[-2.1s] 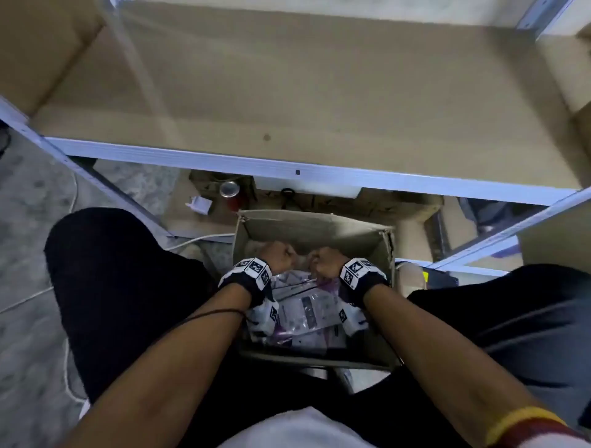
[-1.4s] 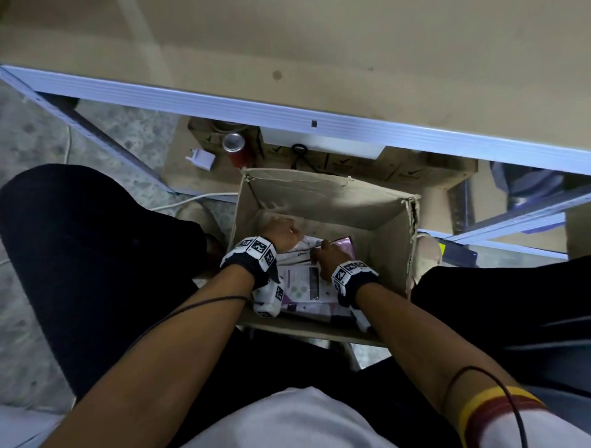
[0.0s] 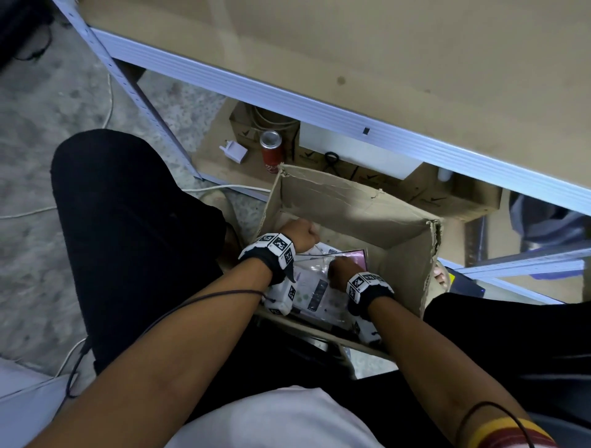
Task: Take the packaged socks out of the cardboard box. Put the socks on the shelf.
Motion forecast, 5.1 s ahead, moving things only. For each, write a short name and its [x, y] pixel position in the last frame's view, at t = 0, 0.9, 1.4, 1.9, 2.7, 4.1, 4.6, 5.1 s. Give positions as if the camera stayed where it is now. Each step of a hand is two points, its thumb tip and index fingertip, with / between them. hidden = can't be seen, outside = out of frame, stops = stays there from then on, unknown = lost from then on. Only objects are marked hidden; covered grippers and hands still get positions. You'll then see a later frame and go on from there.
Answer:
purple and white sock packs: [319, 296] [348, 251] [351, 236] [350, 234] [354, 234] [366, 244] [465, 257] [475, 121]
cream sock packs with green label: hidden [322, 279] [324, 277] [320, 293] [323, 285] [338, 284] [357, 238] [317, 100]
left hand: [313, 236]/[312, 243] [312, 239]/[308, 242] [308, 270]/[305, 247] [300, 263]/[298, 251] [304, 254]/[306, 255] [326, 248]/[332, 250] [352, 189]/[357, 189] [289, 58]/[297, 55]
right hand: [335, 279]/[333, 274] [364, 246]/[368, 242] [371, 230]/[372, 230] [365, 228]/[364, 229] [367, 226]/[366, 228] [380, 221]/[373, 224] [448, 195]/[441, 190] [504, 99]/[508, 101]

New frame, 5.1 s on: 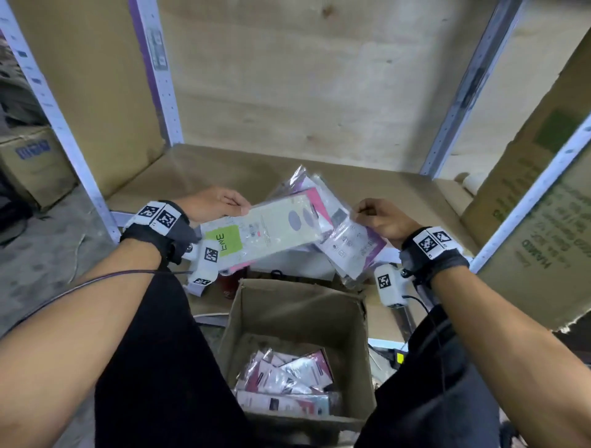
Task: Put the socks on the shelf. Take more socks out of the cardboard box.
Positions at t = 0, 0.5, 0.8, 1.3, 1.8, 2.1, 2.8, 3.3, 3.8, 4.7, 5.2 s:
purple and white sock packs: [342, 229] [301, 207] [269, 189] [234, 172] [226, 173] stops
cream sock packs with green label: [263, 231] [235, 199] [221, 191] [202, 169] [199, 159] [192, 169] stops
left hand: [245, 214]/[249, 212] [213, 192]/[213, 198] [201, 180]/[198, 190] [188, 171]/[184, 168] [193, 156]/[185, 155] [220, 163]/[222, 163] [286, 291]/[285, 298] [283, 337]/[280, 346] [270, 336]/[272, 345] [271, 343]/[272, 349] [270, 344]/[273, 348]
right hand: [352, 219]/[354, 220] [319, 209]/[317, 218] [282, 197]/[284, 188] [250, 178]/[247, 176] [244, 171]/[245, 167] [267, 190]/[260, 188] [327, 316]/[320, 317] [308, 340]/[305, 346] [283, 379]/[285, 374] [298, 402]/[289, 378] [299, 395]/[293, 376]

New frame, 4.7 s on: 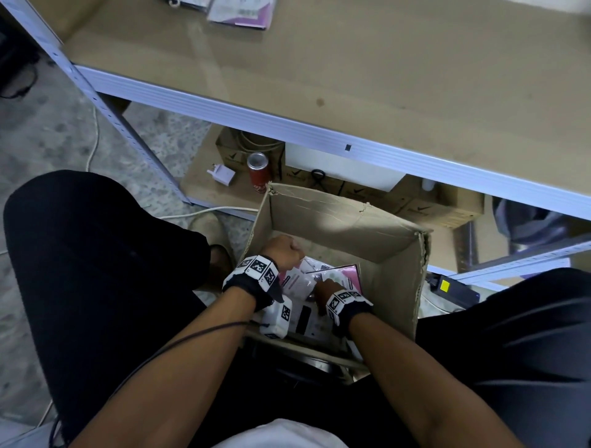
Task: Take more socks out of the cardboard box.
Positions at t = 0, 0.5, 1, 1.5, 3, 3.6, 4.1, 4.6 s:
pink and white sock packs: [312, 321] [315, 323] [345, 285] [353, 269] [340, 247] [342, 247] [337, 247] [346, 250]
pink and white sock packs: hidden hidden hidden [323, 307] [330, 312] [321, 322] [329, 315] [333, 310]
left hand: [300, 255]/[300, 260] [299, 255]/[301, 261] [301, 256]/[302, 257] [296, 259]/[301, 258] [318, 282]/[321, 279] [303, 303]/[311, 289] [314, 293]/[316, 287] [319, 278]/[322, 274]
right hand: [322, 310]/[316, 284] [324, 307]/[320, 285] [357, 268]/[356, 266] [367, 255]/[364, 256] [360, 236]/[358, 237] [362, 238]/[360, 239] [361, 232]/[355, 234] [370, 231]/[365, 234]

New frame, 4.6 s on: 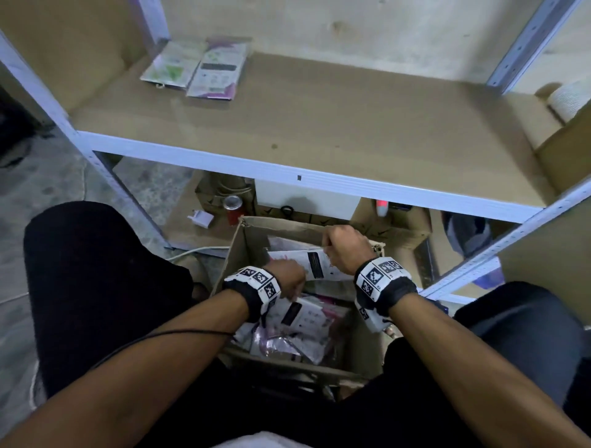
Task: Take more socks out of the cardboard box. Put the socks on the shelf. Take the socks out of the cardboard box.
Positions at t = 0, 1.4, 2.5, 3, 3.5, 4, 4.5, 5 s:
pink and white sock packs: [309, 263] [376, 151] [233, 46] [217, 62] stops
pink and white sock packs: [303, 319] [280, 112] hidden [181, 59] [175, 46] [168, 59] stops
left hand: [291, 297]/[294, 294] [251, 82]/[253, 88] unknown
right hand: [330, 247]/[326, 250] [411, 128]/[413, 128] [255, 49]/[245, 59] [233, 68]/[230, 74] [253, 72]/[254, 76] [316, 154]/[318, 156] [342, 267]/[339, 271] [315, 269]/[313, 276]

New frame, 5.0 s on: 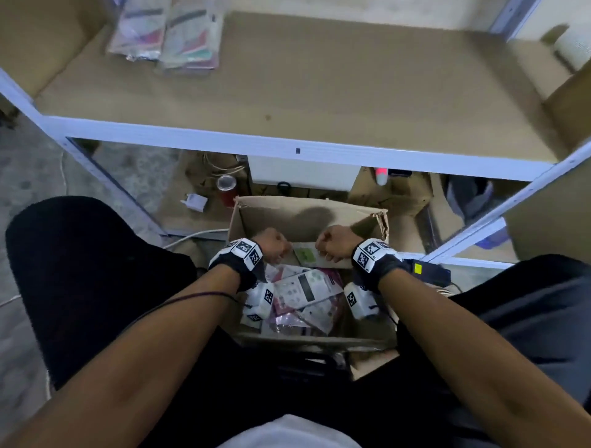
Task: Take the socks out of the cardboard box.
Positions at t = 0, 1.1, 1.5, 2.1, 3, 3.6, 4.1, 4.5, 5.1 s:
cream EVE sock packs: [317, 256] [302, 277] [301, 284] [300, 293] [309, 245] [319, 206] [324, 205] [316, 213] [309, 217]
pink and green sock packs: hidden hidden hidden hidden hidden hidden [312, 314] [312, 314] [304, 324]
left hand: [292, 246]/[287, 256] [278, 252]/[276, 260] [273, 256]/[271, 258] [274, 256]/[272, 265] [285, 264]/[283, 262] [311, 284]/[312, 272] [293, 286]/[295, 280] [298, 301]/[299, 294] [287, 306]/[292, 283]
right hand: [320, 245]/[319, 252] [313, 260]/[318, 259] unknown

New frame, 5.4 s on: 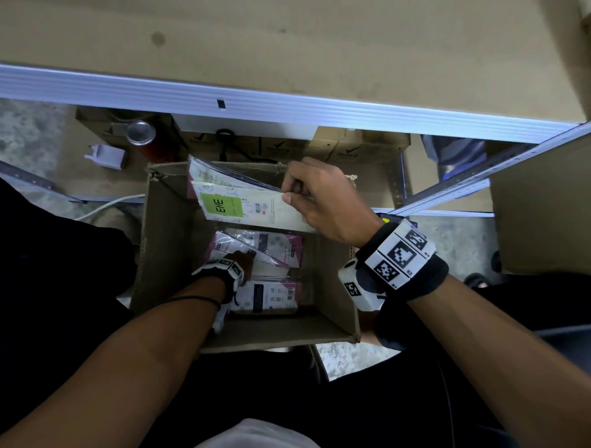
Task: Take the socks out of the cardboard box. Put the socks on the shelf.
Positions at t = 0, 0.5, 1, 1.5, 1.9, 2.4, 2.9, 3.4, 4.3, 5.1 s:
cream EVE sock packs: [251, 200] [246, 207] [238, 218] [278, 238] [298, 207] hidden outside outside outside outside
pink and green sock packs: [263, 297] [267, 299] [268, 282] [269, 282] [263, 275] [142, 201] hidden outside outside outside
left hand: [245, 278]/[251, 246] [243, 285]/[248, 279] [245, 263]/[250, 267] [242, 252]/[254, 258] [238, 233]/[239, 216] [26, 67]/[12, 19] unknown
right hand: [286, 195]/[290, 195] [278, 194]/[281, 193] [271, 198]/[272, 198] [289, 207]/[289, 209] [342, 184]/[340, 185] [453, 23]/[478, 20] outside outside outside outside

